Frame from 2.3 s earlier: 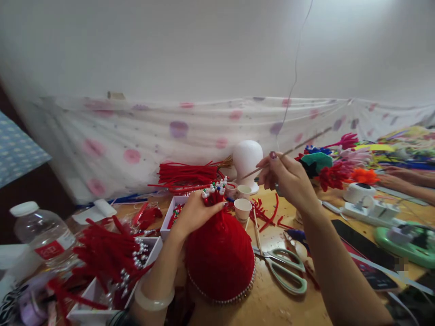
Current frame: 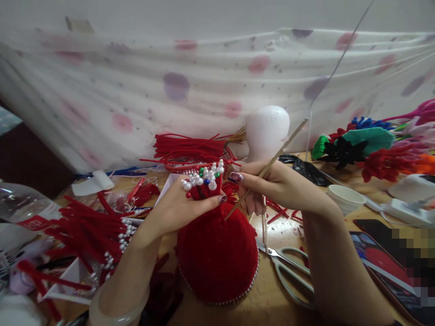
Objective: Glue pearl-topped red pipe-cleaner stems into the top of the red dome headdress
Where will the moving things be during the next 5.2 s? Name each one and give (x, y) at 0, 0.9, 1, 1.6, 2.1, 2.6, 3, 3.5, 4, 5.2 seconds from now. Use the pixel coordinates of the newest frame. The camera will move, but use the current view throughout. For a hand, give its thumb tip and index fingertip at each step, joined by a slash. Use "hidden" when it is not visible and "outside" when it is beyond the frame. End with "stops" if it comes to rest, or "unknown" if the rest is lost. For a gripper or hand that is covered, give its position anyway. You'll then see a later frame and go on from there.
thin wooden stick: (266, 169) (268, 169) (270, 170) (283, 173) (288, 178) (301, 191) (300, 190) (294, 186) (274, 186) (258, 184)
left hand: (225, 194)/(230, 183) (223, 194)/(227, 192) stops
right hand: (232, 177)/(243, 200) (232, 186)/(239, 205) (232, 187)/(240, 207) (236, 200)/(249, 217) (245, 201)/(252, 209) (255, 217)/(259, 219) (259, 217)/(254, 218) (260, 219)/(255, 218) (258, 209)/(254, 204) (243, 207)/(242, 208)

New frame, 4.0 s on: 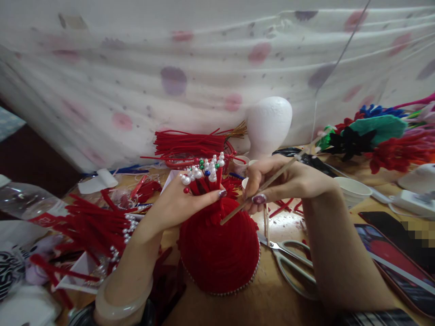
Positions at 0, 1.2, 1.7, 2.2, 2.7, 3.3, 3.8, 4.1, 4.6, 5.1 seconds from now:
thin wooden stick: (273, 179) (257, 177) (260, 180) (261, 185) (282, 167) (340, 118) (253, 217) (235, 217) (235, 215) (234, 213)
right hand: (257, 203)/(254, 198) (242, 201)/(242, 202) (243, 199)/(250, 201) (257, 204)/(253, 202) unknown

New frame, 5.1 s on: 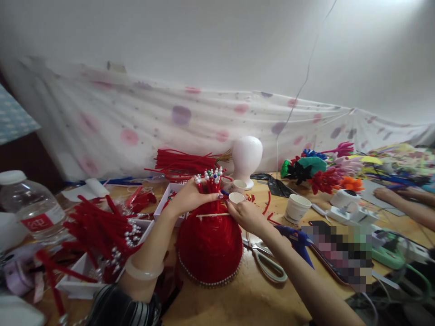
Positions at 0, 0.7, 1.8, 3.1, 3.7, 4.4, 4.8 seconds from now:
thin wooden stick: (226, 215) (227, 212) (277, 227) (276, 255) (283, 264) (304, 266) (287, 264)
bunch of pearl-topped red pipe-cleaner stems: (210, 181) (215, 180) (224, 188) stops
left hand: (222, 195)/(224, 191) (224, 193)/(225, 190) (219, 177)/(207, 161) (275, 257)/(270, 257) (283, 259)/(291, 282) (264, 201)/(262, 202) (241, 205)/(245, 207)
right hand: (226, 202)/(239, 217) (229, 205)/(234, 216) (282, 225)/(272, 248) (290, 272)/(279, 291) (301, 283)/(286, 304) (319, 279)/(300, 299) (306, 285)/(283, 293)

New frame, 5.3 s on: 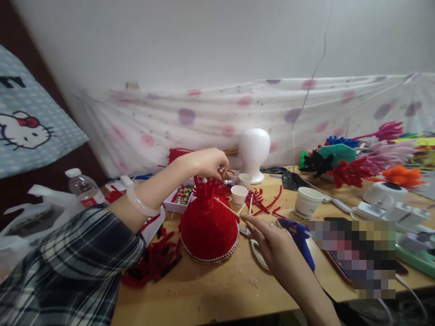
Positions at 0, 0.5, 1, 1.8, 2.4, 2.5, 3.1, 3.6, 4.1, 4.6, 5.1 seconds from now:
thin wooden stick: (239, 216) (232, 214) (234, 217) (257, 182) (240, 172) (242, 172) (239, 171) (249, 174) (235, 171) (237, 169) (237, 163)
bunch of pearl-topped red pipe-cleaner stems: (207, 184) (197, 185) (200, 186) (201, 185) (205, 182) (206, 182) (204, 176) stops
left hand: (217, 177)/(221, 180) (213, 175)/(218, 178) (211, 174)/(216, 177) (211, 171)/(213, 173) (211, 171)/(213, 172) (212, 171)/(213, 170) (208, 169)/(208, 165) (208, 168)/(208, 165) (207, 169)/(209, 164) (205, 168)/(208, 165) (204, 168)/(206, 164)
right hand: (257, 230)/(240, 217) (250, 229)/(229, 213) (250, 230)/(232, 215) (247, 174)/(240, 191) (222, 176)/(223, 188) (225, 176)/(224, 189) (223, 174)/(222, 188) (234, 175)/(228, 190) (215, 178)/(216, 189) (218, 176)/(218, 189) (223, 168)/(221, 182)

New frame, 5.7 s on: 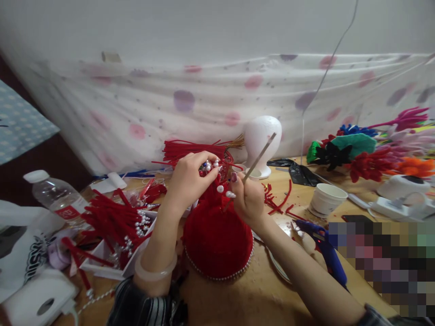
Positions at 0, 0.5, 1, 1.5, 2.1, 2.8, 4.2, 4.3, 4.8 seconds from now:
thin wooden stick: (251, 168) (249, 167) (250, 160) (235, 163) (241, 165) (267, 181) (244, 170) (240, 170) (246, 168)
right hand: (237, 176)/(237, 194) (236, 171)/(235, 190) (234, 167)/(232, 185) (221, 171)/(223, 185) (228, 175)/(231, 192) (246, 178)/(239, 197) (227, 178)/(228, 195) (228, 177)/(229, 194) (232, 172)/(232, 192)

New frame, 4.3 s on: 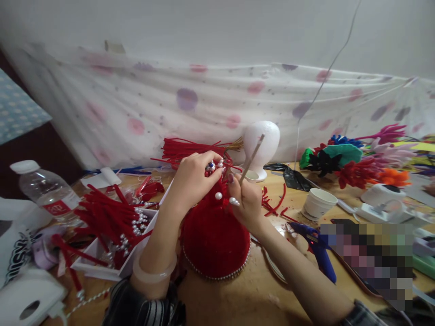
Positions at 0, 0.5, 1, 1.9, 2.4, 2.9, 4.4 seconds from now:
thin wooden stick: (246, 170) (252, 169) (238, 165) (253, 172) (254, 175) (285, 188) (246, 207)
left hand: (219, 169)/(222, 164) (217, 169)/(220, 166) (216, 170)/(218, 168) (214, 169)/(216, 167) (213, 170)/(214, 167) (215, 169)/(217, 164) (218, 207)/(197, 187)
right hand: (234, 177)/(233, 194) (238, 172)/(236, 192) (226, 172)/(227, 188) (233, 180)/(233, 198) (236, 183)/(233, 199) (276, 182)/(257, 191) (226, 200)/(234, 194)

